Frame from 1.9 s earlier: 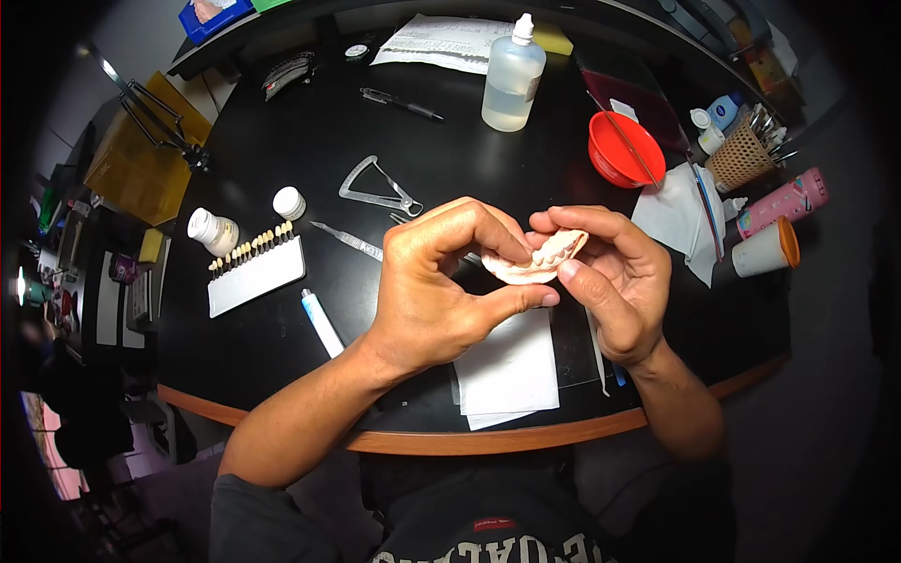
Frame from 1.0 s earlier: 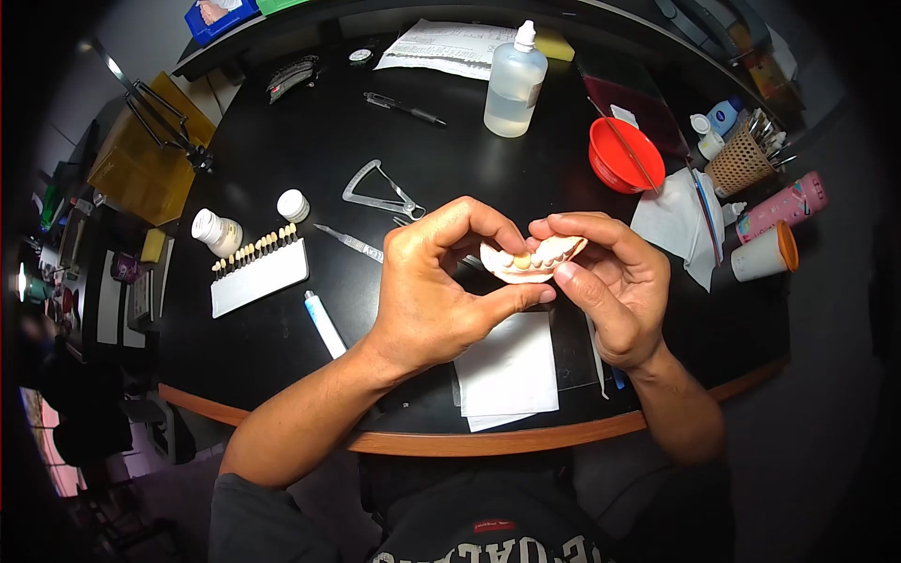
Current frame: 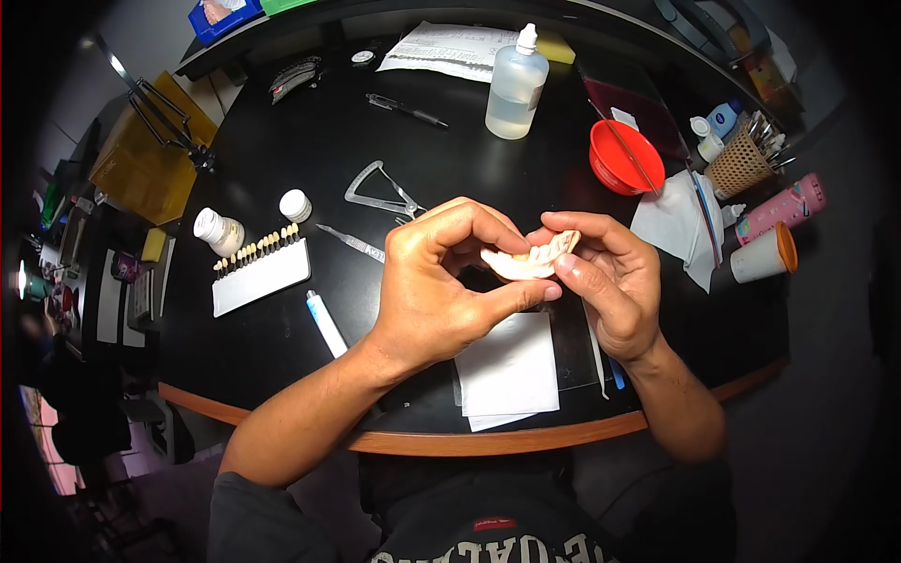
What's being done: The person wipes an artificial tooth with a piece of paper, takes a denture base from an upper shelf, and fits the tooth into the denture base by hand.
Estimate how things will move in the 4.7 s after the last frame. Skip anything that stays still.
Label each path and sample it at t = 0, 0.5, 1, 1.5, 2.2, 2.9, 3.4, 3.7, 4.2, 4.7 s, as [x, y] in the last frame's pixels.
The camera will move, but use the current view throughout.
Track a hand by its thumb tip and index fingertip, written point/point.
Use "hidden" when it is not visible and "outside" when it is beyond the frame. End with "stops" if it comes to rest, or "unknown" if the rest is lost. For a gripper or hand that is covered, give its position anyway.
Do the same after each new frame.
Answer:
left hand: [548, 297]/[525, 254] [552, 294]/[524, 236] [547, 296]/[527, 252] [547, 293]/[526, 247] [521, 264]/[519, 218] [522, 269]/[520, 213] [524, 270]/[522, 230] stops
right hand: [563, 261]/[548, 216] [563, 262]/[546, 217] [564, 261]/[550, 217] [563, 262]/[550, 217] [562, 263]/[554, 220] [562, 267]/[557, 221] stops

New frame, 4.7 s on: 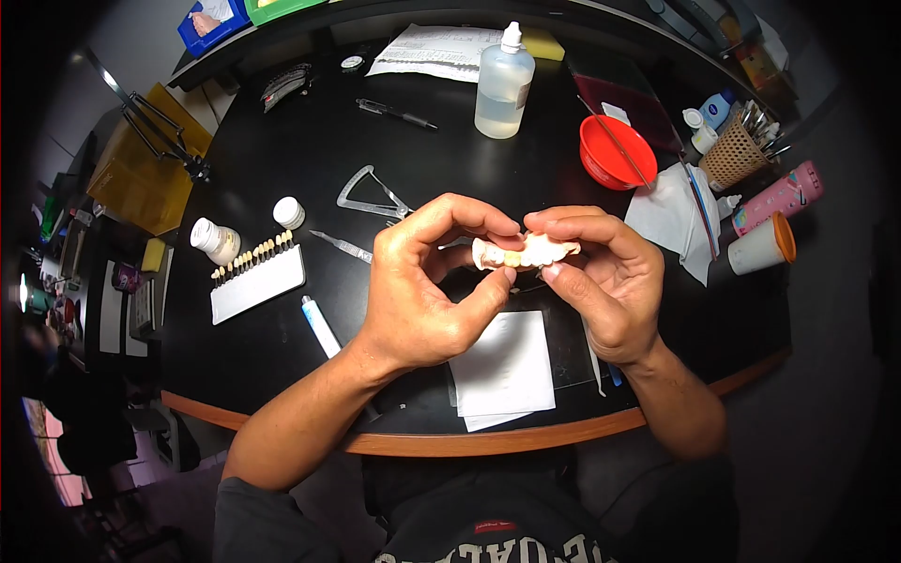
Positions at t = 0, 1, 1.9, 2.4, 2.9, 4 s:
small yellowish artificial tooth: [511, 259] [512, 261] [513, 260] [519, 246] stops
left hand: [511, 272]/[508, 229] [509, 273]/[512, 233] [507, 274]/[513, 236] [518, 275]/[520, 232] [529, 276]/[530, 235] [530, 278]/[525, 235]
right hand: [554, 268]/[544, 226] [556, 272]/[551, 241] [556, 272]/[551, 229] [563, 248]/[548, 212] [568, 243]/[548, 208] [570, 243]/[550, 208]

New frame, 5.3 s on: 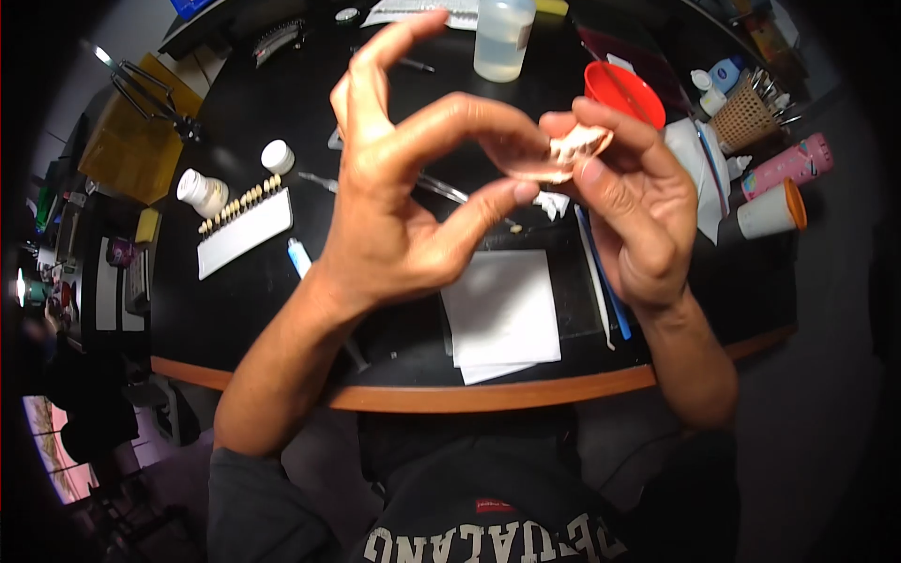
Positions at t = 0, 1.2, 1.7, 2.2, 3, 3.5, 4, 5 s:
pink denture base with white teeth: [556, 158] [548, 149] [542, 151] [544, 152] [542, 160] [541, 154] stops
left hand: [514, 183]/[515, 132] [514, 182]/[524, 136] [511, 187]/[525, 138] [514, 189]/[526, 133] [525, 191]/[538, 109] [512, 189]/[520, 118] [515, 188]/[516, 106] [509, 189]/[517, 131]

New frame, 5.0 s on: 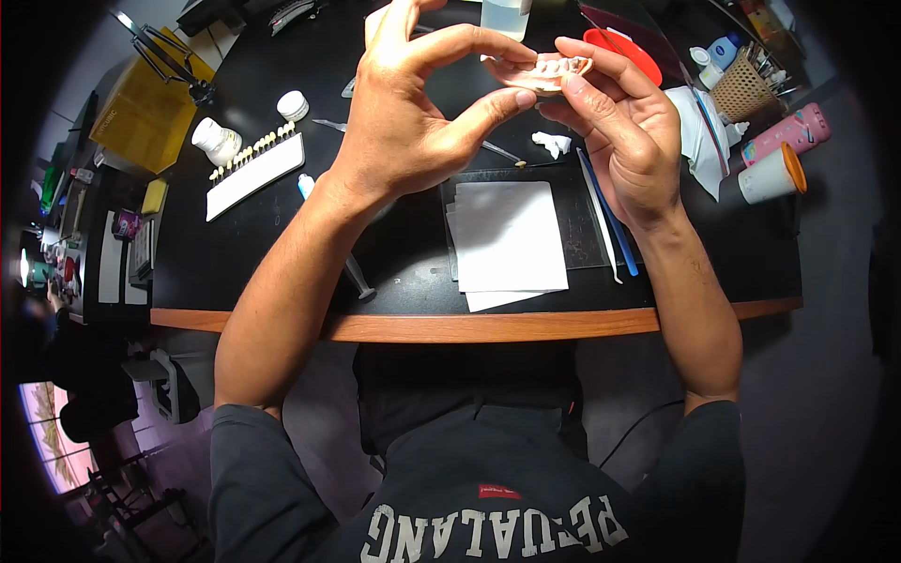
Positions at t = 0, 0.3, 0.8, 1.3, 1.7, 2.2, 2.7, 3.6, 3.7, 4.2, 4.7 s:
pink denture base with white teeth: [538, 73] [536, 71] [536, 82] [533, 92] [533, 95] [532, 97] [530, 94] [534, 100] [535, 100] [534, 95] [530, 94]
small yellowish artificial tooth: [522, 64] [522, 64] [521, 73] [520, 85] [519, 89] [519, 91] [515, 88] hidden hidden hidden [516, 89]
left hand: [513, 104]/[517, 51] [516, 98]/[518, 25] [521, 109]/[519, 42] [518, 116]/[512, 61] [521, 119]/[513, 83] [524, 119]/[515, 86] [516, 115]/[509, 83] [515, 122]/[513, 90] [515, 124]/[513, 92] [516, 115]/[514, 85] [513, 118]/[510, 76]
right hand: [577, 81]/[558, 43] [576, 79]/[556, 43] [569, 84]/[555, 47] [561, 94]/[548, 57] [560, 97]/[546, 65] stops

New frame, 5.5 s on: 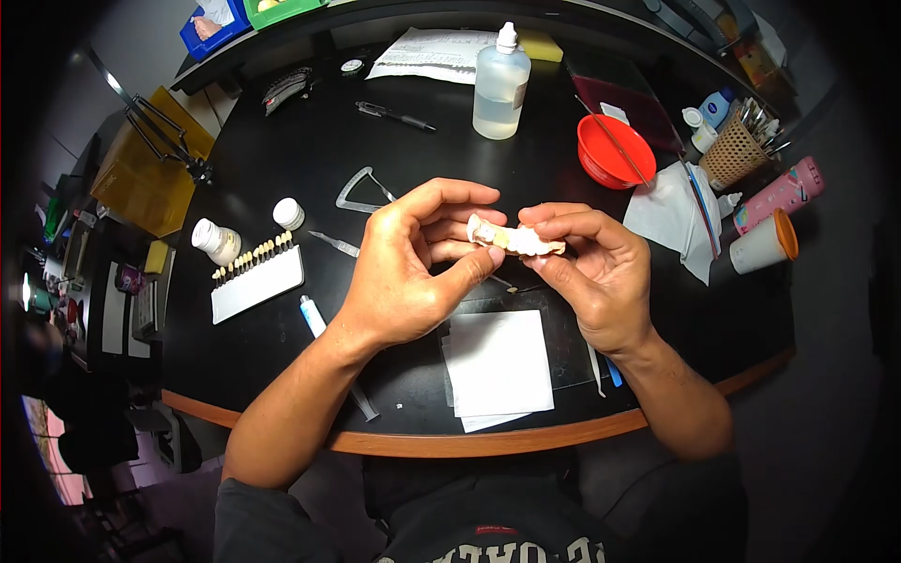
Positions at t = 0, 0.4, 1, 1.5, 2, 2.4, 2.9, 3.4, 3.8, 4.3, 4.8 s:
left hand: [497, 254]/[495, 198] [500, 251]/[497, 199] [501, 251]/[501, 203] [502, 253]/[501, 207] [502, 256]/[504, 210] [501, 255]/[505, 212] [509, 266]/[513, 219] [515, 269]/[518, 233] [515, 273]/[517, 231] [511, 274]/[515, 232] [501, 259]/[507, 238]
right hand: [537, 263]/[537, 231] [537, 263]/[541, 234] [539, 263]/[542, 235] [542, 263]/[543, 234] [545, 265]/[544, 234] [548, 264]/[545, 229] [560, 244]/[543, 206] [565, 239]/[541, 205] [564, 236]/[540, 205] [564, 241]/[544, 206] [545, 259]/[540, 214]

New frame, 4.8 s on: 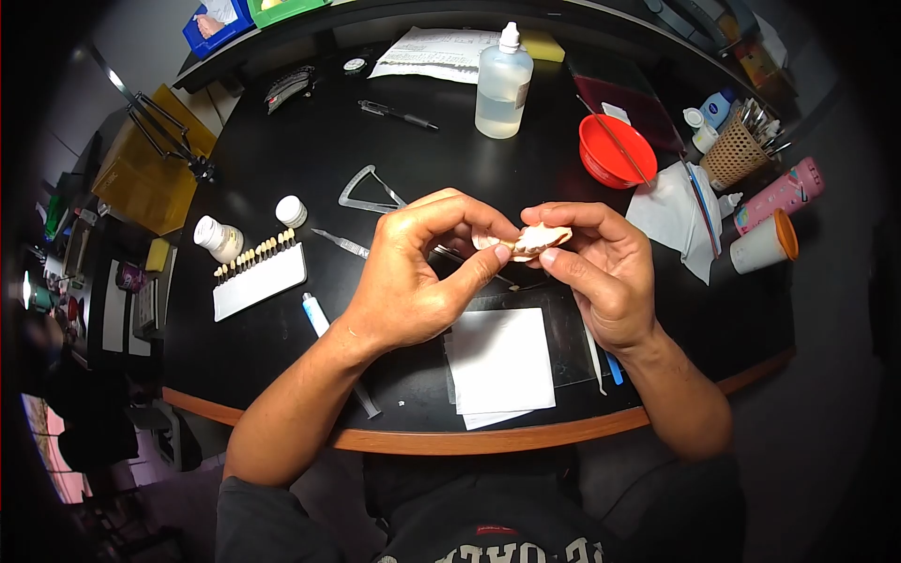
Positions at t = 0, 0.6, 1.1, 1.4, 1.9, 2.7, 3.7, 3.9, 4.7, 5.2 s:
left hand: [504, 256]/[509, 235] [504, 258]/[506, 214] [503, 257]/[506, 222] [502, 258]/[506, 220] [506, 266]/[508, 213] [511, 264]/[513, 222] [507, 264]/[512, 223] [506, 263]/[510, 225] [502, 261]/[503, 226] [507, 265]/[506, 240]
right hand: [547, 257]/[542, 212] [545, 259]/[540, 210] [546, 257]/[540, 213] [547, 256]/[541, 214] [551, 245]/[541, 205] [554, 236]/[538, 204] [551, 239]/[538, 205] [549, 239]/[537, 207] [541, 251]/[537, 212] [550, 242]/[538, 209]

